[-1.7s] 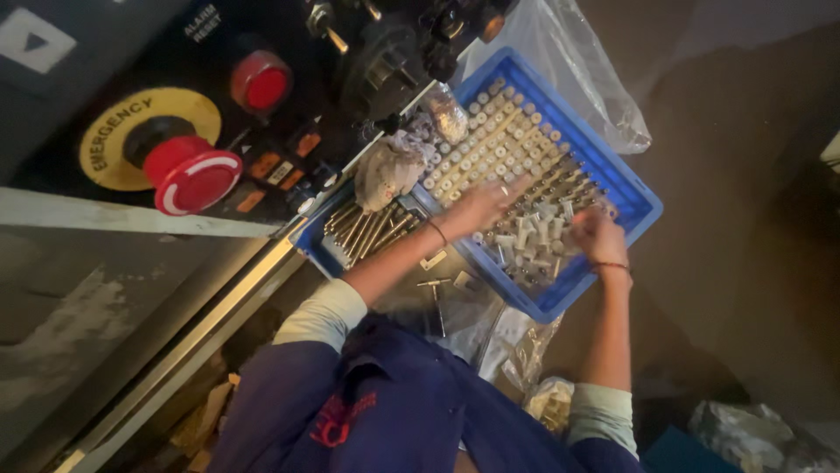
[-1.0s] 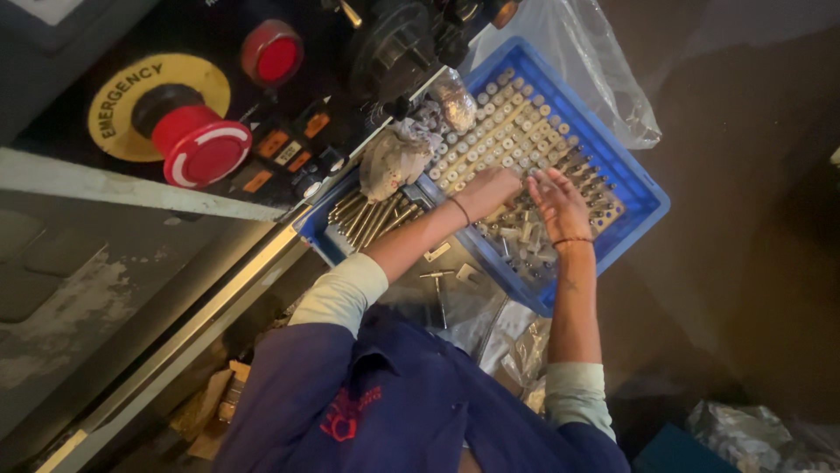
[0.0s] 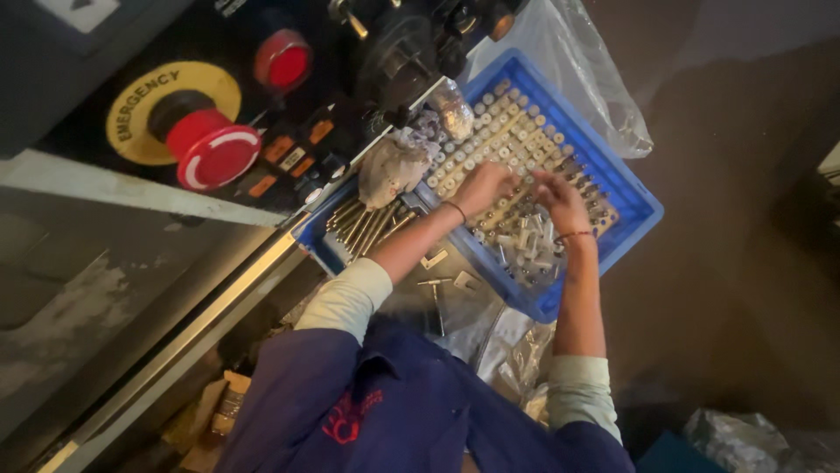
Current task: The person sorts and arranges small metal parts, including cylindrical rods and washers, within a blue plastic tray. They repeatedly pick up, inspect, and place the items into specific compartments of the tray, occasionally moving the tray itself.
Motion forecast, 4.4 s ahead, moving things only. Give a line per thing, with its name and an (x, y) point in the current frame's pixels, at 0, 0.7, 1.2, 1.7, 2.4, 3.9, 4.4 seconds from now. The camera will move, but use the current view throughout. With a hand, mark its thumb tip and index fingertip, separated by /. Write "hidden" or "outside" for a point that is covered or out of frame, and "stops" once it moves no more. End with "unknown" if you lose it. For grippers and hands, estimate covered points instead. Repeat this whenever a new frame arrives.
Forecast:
dark sliding machine door with bar handle: (89, 305) (89, 305) (89, 305) (89, 305) (89, 305) (89, 305) outside
left hand: (509, 187)/(511, 188) (503, 189)/(506, 182) (501, 220)/(507, 219) (504, 231)/(502, 223) (515, 224)/(509, 220) (509, 202)/(526, 183) (138, 102)/(54, 75)
right hand: (541, 189)/(538, 175) (527, 188)/(524, 183) (524, 232)/(535, 216) (562, 217)/(565, 206) (577, 153)/(590, 149) (580, 207)/(584, 204) (344, 178)/(347, 165)

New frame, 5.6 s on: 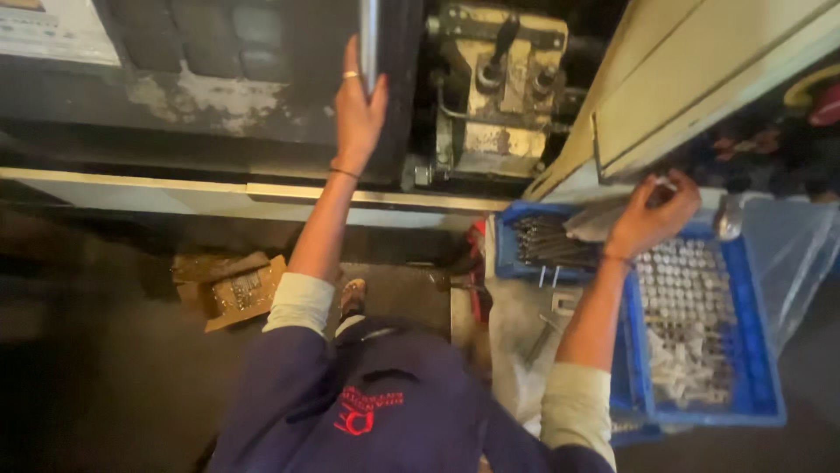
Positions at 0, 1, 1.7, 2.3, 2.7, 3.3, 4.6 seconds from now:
dark sliding machine door with bar handle: (217, 72) (201, 115) stops
steel rod with T-shaped cross clamp: (541, 342) (541, 342) (541, 342) (565, 364) (517, 237) (326, 77) (290, 30)
shiny machined steel rod: hidden (311, 1) (336, 65) (523, 339) (512, 346) hidden hidden
small metal clamp with cross pins: hidden outside (324, 48) (548, 326) (546, 336) hidden hidden
left hand: (381, 78)/(350, 35) (321, 35)/(307, 32) (330, 68)/(346, 81) (515, 348)/(520, 337) (497, 281)/(507, 265) (356, 83)/(335, 75) (312, 28)/(297, 25)
right hand: (655, 173)/(675, 172) (631, 182)/(650, 176) (601, 317)/(606, 313) (570, 356)/(582, 334) (506, 250)/(515, 226) (425, 181)/(428, 152) (610, 199)/(670, 222)

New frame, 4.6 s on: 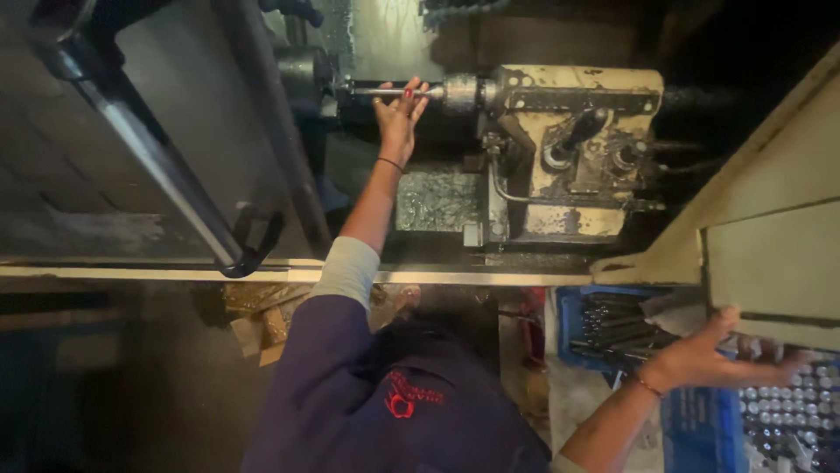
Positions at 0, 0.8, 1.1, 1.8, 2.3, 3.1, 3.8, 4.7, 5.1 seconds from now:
dark sliding machine door with bar handle: (118, 158) (118, 158) (193, 114) (313, 161) (443, 165) (483, 201) stops
shiny machined steel rod: hidden hidden hidden (568, 422) (600, 411) outside outside hidden hidden
small metal clamp with cross pins: hidden hidden hidden hidden (599, 395) (707, 462) hidden hidden (642, 424)
left hand: (408, 90)/(393, 85) (414, 99)/(384, 85) (213, 153)/(153, 146) (396, 175)/(377, 155) (651, 226)/(648, 189) outside outside outside outside
right hand: (722, 311)/(798, 350) (708, 322)/(790, 359) (701, 309)/(773, 343) (611, 401)/(630, 399) (607, 412)/(623, 407) outside outside outside outside

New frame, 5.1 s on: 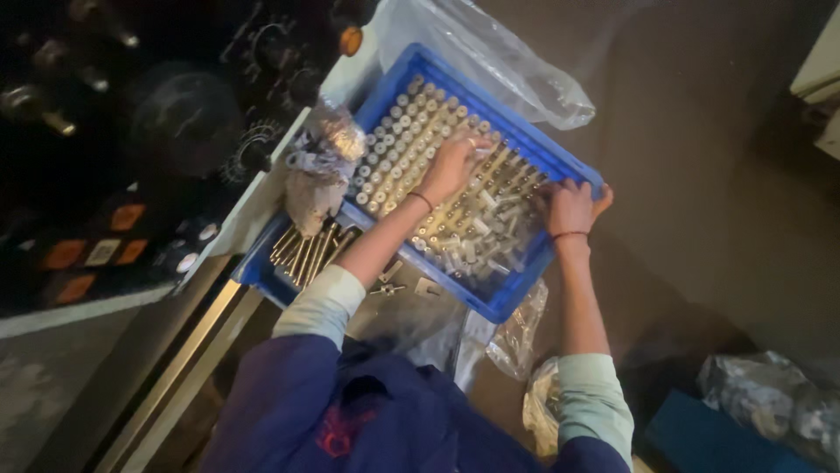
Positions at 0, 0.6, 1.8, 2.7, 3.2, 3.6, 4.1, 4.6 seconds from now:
small white plastic cap: (551, 192) (547, 163) (522, 152) hidden hidden hidden hidden hidden
left hand: (479, 146)/(485, 145) (494, 145)/(492, 139) (477, 185)/(491, 163) (455, 190)/(464, 183) (453, 206)/(463, 183) (461, 208)/(468, 198) (466, 212)/(481, 204) (456, 184)/(458, 174)
right hand: (540, 196)/(544, 192) (550, 173)/(567, 156) (520, 150)/(533, 151) (492, 182)/(502, 172) (499, 170)/(494, 151) (486, 155)/(479, 143) (485, 155)/(487, 149) (479, 168)/(474, 163)

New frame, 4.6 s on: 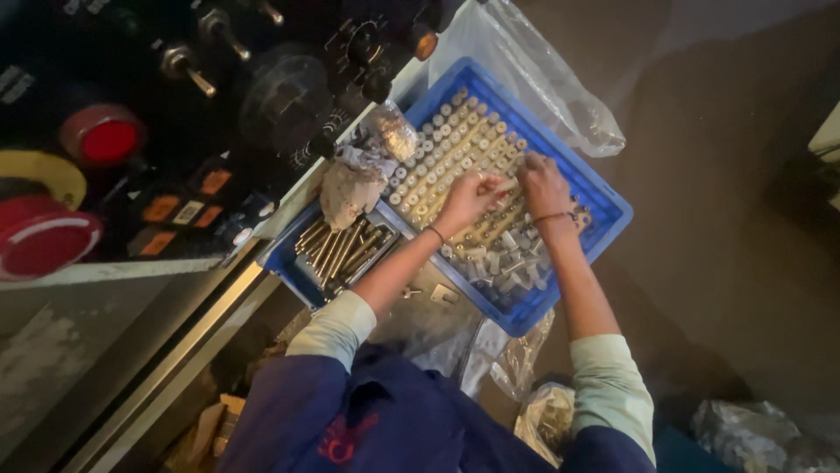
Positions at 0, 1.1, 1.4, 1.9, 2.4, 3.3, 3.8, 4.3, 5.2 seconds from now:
left hand: (501, 190)/(503, 182) (501, 173)/(511, 172) (510, 178)/(509, 170) (514, 199)/(515, 183) (536, 172)/(537, 159) (502, 223)/(507, 217) (509, 194)/(531, 180) (530, 195)/(531, 190) (499, 201)/(493, 200)
right hand: (525, 179)/(521, 173) (559, 167)/(559, 158) (546, 180)/(546, 172) (537, 191)/(548, 187) (537, 211)/(547, 194) (536, 181)/(540, 176) (541, 232)/(542, 216) (560, 206)/(561, 197) (523, 220)/(528, 214)

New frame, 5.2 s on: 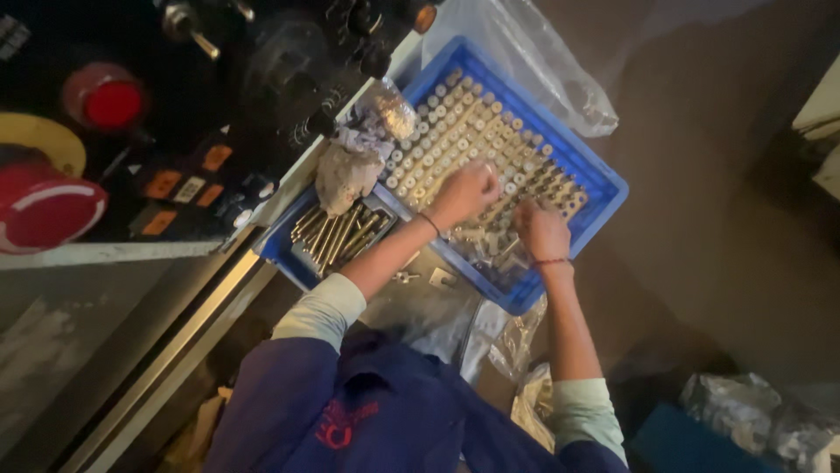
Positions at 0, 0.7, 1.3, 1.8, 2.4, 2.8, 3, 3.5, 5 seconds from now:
left hand: (493, 192)/(487, 191) (484, 186)/(497, 170) (497, 185)/(500, 174) (501, 186)/(496, 180) (494, 189)/(481, 180) (489, 189)/(494, 185) (487, 193)/(493, 186) (496, 213)/(504, 202) (286, 300)/(283, 283)
right hand: (518, 212)/(523, 205) (508, 204)/(511, 198) (502, 241)/(503, 232) (545, 212)/(552, 198) (557, 159)/(564, 158) (551, 176)/(555, 170) (554, 179)/(559, 171) (546, 154)/(547, 149) (293, 288)/(282, 281)

